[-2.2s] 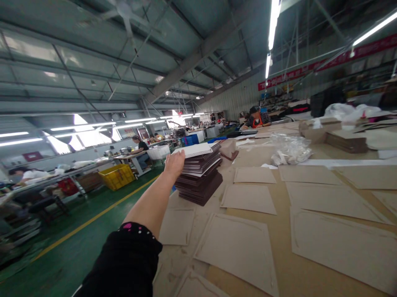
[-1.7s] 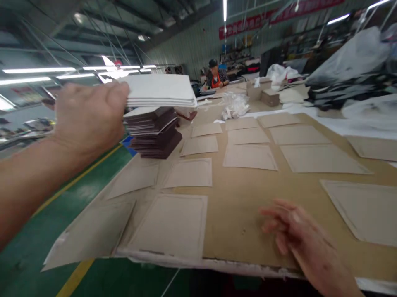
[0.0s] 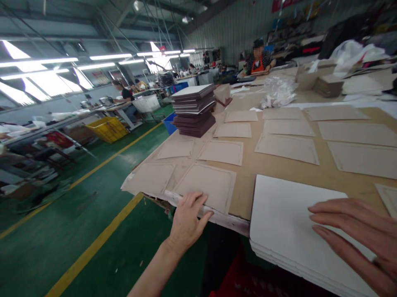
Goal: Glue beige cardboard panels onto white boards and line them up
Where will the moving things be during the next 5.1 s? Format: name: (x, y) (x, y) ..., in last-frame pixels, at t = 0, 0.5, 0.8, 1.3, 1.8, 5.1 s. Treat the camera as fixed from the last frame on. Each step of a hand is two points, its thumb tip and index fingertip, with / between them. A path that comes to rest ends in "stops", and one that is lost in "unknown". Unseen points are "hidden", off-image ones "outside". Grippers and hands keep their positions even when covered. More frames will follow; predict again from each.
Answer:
beige cardboard panel: (207, 185) (197, 178) (204, 162) (257, 194) (289, 236) (290, 232)
left hand: (209, 211)/(207, 198) (196, 191)/(199, 188) (193, 175)/(192, 185) (249, 204)/(241, 208) (237, 192)/(231, 183) unknown

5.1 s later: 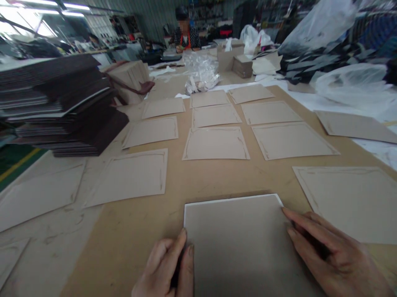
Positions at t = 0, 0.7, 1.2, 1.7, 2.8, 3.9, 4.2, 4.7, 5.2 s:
beige cardboard panel: (242, 252) (243, 250) (244, 258) (244, 244) (264, 265) outside outside stops
beige cardboard panel: (131, 177) (131, 177) (131, 177) (131, 177) (131, 177) (131, 177) (131, 177) (132, 173) (94, 209)
right hand: (289, 231)/(280, 213) (288, 234)/(283, 210) (287, 230)/(280, 210) (281, 239)/(249, 221) (314, 212)/(312, 206) unknown

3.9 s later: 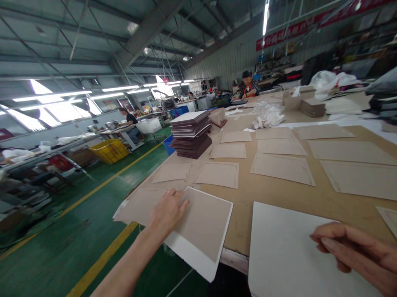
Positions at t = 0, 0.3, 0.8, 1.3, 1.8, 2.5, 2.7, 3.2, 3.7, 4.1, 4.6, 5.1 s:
beige cardboard panel: (218, 174) (218, 174) (217, 170) (209, 178) (303, 169) (291, 210) (297, 242) (312, 288) (313, 262) (307, 253) stops
left hand: (185, 200)/(184, 195) (199, 184)/(196, 179) unknown

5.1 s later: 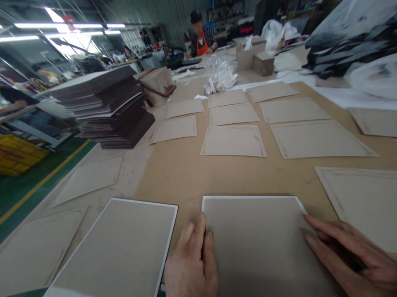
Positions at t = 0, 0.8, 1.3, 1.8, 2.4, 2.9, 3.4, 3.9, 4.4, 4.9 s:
beige cardboard panel: (121, 247) (121, 247) (121, 247) (121, 247) (121, 247) (121, 247) (121, 247) (121, 247) (121, 247) (130, 214)
beige cardboard panel: (261, 247) (259, 247) (257, 247) (257, 247) (256, 243) (253, 233) (253, 225) (266, 230) (201, 245) (136, 260)
left hand: (207, 235)/(205, 217) (209, 232)/(206, 215) (208, 228)/(207, 211) (208, 225)/(205, 210) (207, 222)/(205, 207) (210, 223)/(209, 204) (223, 274)/(217, 239) (233, 289)/(222, 244) outside outside
right hand: (311, 241)/(307, 220) (310, 237)/(306, 218) (309, 236)/(301, 216) (308, 232)/(297, 215) (310, 238)/(299, 217) (304, 237)/(279, 217) (307, 210)/(300, 205) (309, 204)/(309, 194) unknown

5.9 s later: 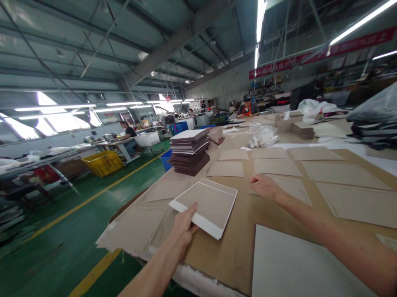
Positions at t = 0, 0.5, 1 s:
left hand: (197, 206)/(194, 207) (204, 172)/(203, 173) unknown

